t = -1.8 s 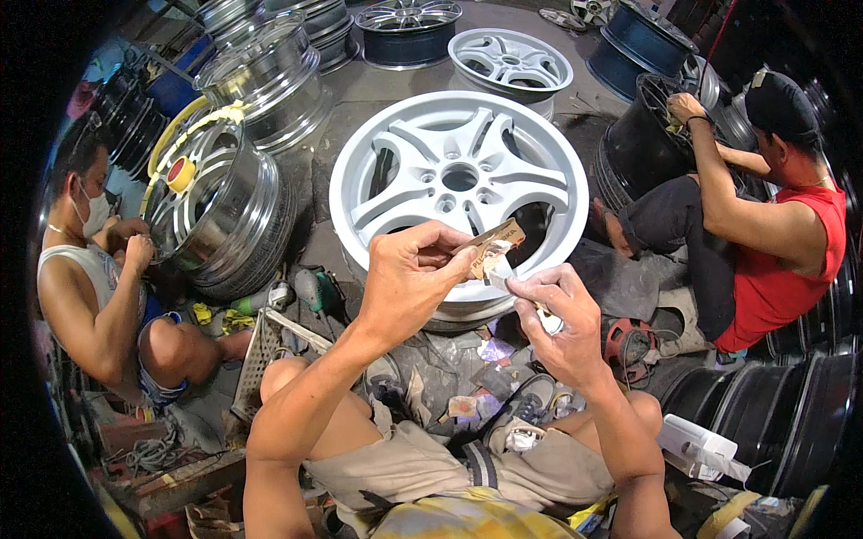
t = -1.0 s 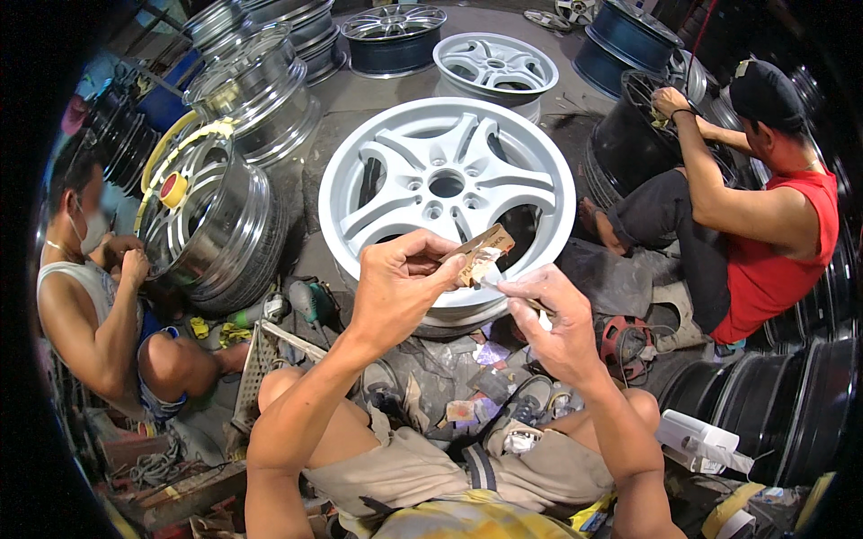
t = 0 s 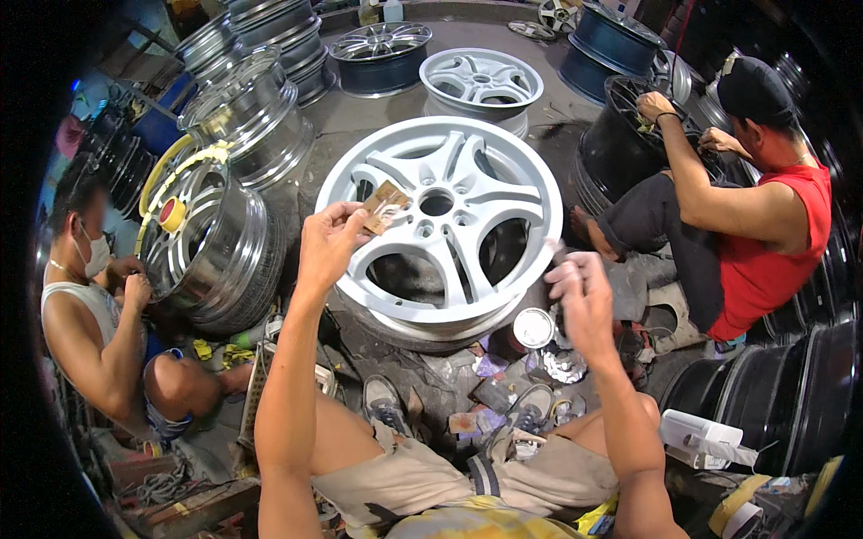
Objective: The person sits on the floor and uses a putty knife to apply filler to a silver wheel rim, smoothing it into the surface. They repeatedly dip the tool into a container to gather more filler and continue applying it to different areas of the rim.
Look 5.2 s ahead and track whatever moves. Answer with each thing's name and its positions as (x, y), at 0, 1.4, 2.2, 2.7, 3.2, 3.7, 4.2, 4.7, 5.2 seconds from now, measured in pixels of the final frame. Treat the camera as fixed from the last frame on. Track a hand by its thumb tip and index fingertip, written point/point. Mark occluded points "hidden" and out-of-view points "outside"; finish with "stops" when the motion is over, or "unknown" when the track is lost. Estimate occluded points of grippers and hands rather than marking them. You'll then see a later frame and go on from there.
white-silver five-spoke wheel rim: (436, 206) (483, 253) (487, 264) stops
cardboard piece with filler: (384, 206) (448, 325) (506, 368) (514, 376) (501, 359) (463, 312) stops
small putty knife: (560, 253) (617, 263) (537, 395) (520, 397) (514, 399) stops
left hand: (366, 215)/(370, 215) (436, 300)/(435, 314) (490, 364)/(484, 361) (501, 371)/(496, 366) (488, 350)/(484, 346) (449, 311)/(446, 300) stops
right hand: (568, 269)/(562, 268) (626, 269)/(615, 272) (545, 410)/(547, 398) (533, 415)/(534, 402) (527, 416)/(527, 402) (520, 418)/(524, 403) (519, 418)/(523, 401) (518, 417)/(521, 400) (513, 414)/(518, 399)

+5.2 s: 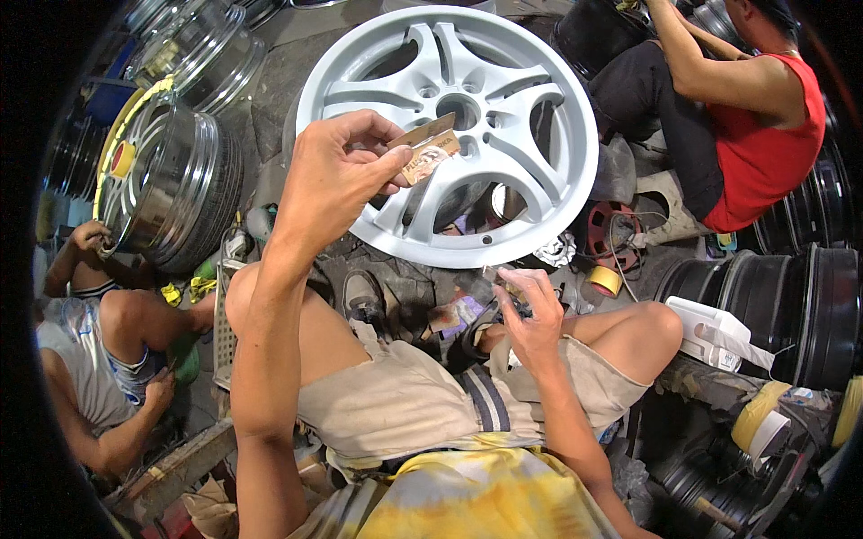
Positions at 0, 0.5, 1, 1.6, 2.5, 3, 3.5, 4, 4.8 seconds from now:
cardboard piece with filler: (426, 148) (427, 150) (426, 150) (357, 95) (349, 255) stops
small putty knife: (494, 276) (492, 277) (494, 277) (465, 281) (416, 323) (439, 337) (417, 315) hidden hidden
dirty beige rag: hidden hidden hidden hidden (401, 318) (420, 342) (401, 330) (409, 323) (404, 328)
left hand: (410, 148)/(406, 144) (409, 149)/(406, 145) (408, 150)/(402, 145) (328, 109)/(328, 104) (338, 268)/(337, 270) (346, 280)/(341, 280) (400, 331)/(401, 334) (396, 314)/(399, 319) (408, 340)/(408, 343)
right hand: (501, 292)/(506, 271) (503, 298)/(508, 275) (507, 298)/(511, 274) (473, 300)/(478, 284) (417, 339)/(426, 327) (434, 353)/(436, 344) (408, 320)/(414, 323) (422, 341)/(424, 340) (416, 331)/(419, 340)

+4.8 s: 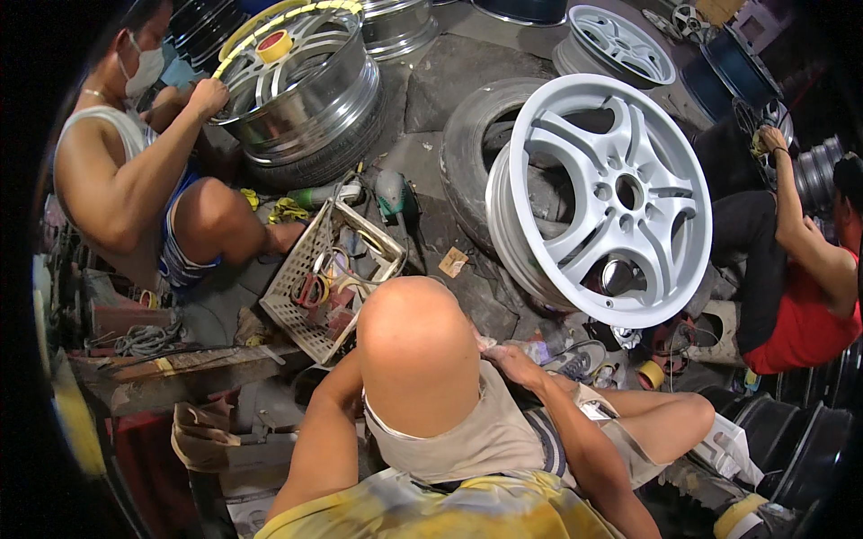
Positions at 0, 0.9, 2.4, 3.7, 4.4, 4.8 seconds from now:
small putty knife: hidden (521, 352) (522, 354) (500, 352) hidden hidden
left hand: (478, 355)/(473, 358) (477, 349)/(474, 354) (519, 239)/(519, 243) (479, 341)/(468, 330) (484, 326)/(486, 329) (475, 335)/(466, 324)
right hand: (485, 350)/(480, 359) (538, 363)/(531, 370) (548, 361)/(541, 368) (500, 359)/(498, 357) (483, 357)/(478, 359) (476, 347)/(469, 362)

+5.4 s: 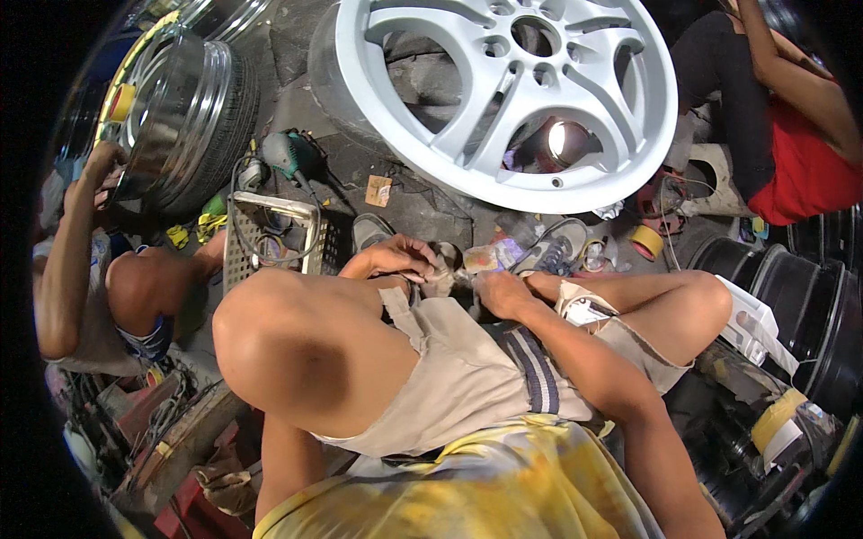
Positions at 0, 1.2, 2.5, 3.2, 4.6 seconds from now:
cardboard piece with filler: (378, 190) (286, 142) hidden hidden hidden
small putty knife: (465, 275) (587, 240) hidden hidden hidden
left hand: (429, 270)/(429, 265) (255, 137)/(254, 141) (474, 298)/(456, 288) (498, 254)/(483, 251) (472, 220)/(467, 198)
right hand: (475, 284)/(482, 288) (608, 263)/(602, 258) (652, 307)/(649, 312) (613, 258)/(615, 240) (641, 353)/(638, 348)

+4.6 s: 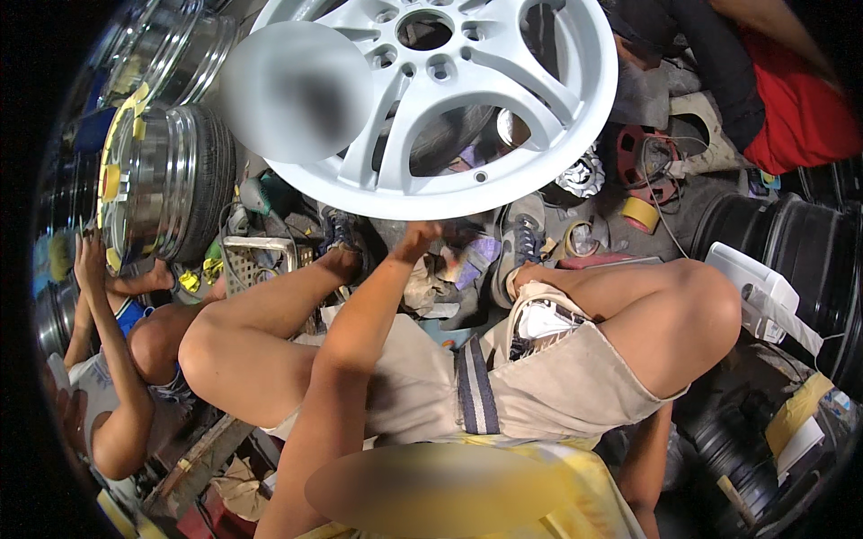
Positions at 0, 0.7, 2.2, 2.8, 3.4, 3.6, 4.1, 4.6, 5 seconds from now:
purple sandpaper piece: (477, 259) (474, 267) (395, 162) (391, 175) (362, 173) (288, 172) (262, 151) (258, 142) (277, 120)
left hand: (453, 221)/(446, 200) (455, 292)/(455, 293) (270, 59)/(267, 65) (269, 60)/(265, 68) (214, 100)/(215, 106) (217, 104)/(220, 110) (178, 149)/(181, 158) (188, 148)/(191, 159) (196, 139)/(199, 147)
right hand: (646, 343)/(643, 337) (704, 285)/(702, 275) (459, 192)/(445, 191) (449, 195)/(438, 191) (438, 184)/(425, 179) (379, 175)/(377, 176) (353, 166)/(336, 158) (332, 157)/(317, 152) (332, 142)/(332, 145)

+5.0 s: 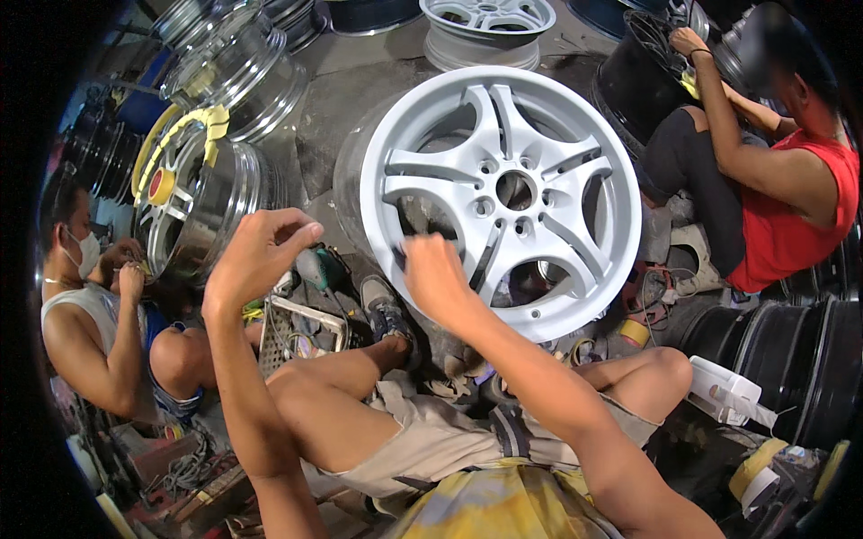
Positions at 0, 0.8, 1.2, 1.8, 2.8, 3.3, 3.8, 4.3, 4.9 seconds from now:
white-silver five-spoke wheel rim: (514, 191) (514, 191) (514, 191) (514, 191) (514, 191) (514, 191) (514, 193) (490, 175) (498, 179)
purple sandpaper piece: (402, 248) (390, 263) (395, 254) (370, 199) (598, 118) (666, 228) (596, 230) (518, 271) (521, 301)
left hand: (314, 230)/(306, 233) (320, 226)/(311, 229) (326, 223)/(317, 226) (311, 228)/(305, 233) (331, 231)/(322, 230) (364, 212)/(342, 225) (387, 236)/(383, 262) (361, 120)/(354, 112) (369, 135)/(359, 112)
right hand: (414, 260)/(411, 261) (407, 269)/(403, 271) (408, 261)/(400, 260) (378, 241)/(366, 207) (605, 129)/(598, 120) (675, 230)/(670, 223) (590, 231)/(592, 235) (515, 262)/(504, 270) (547, 301)/(538, 300)

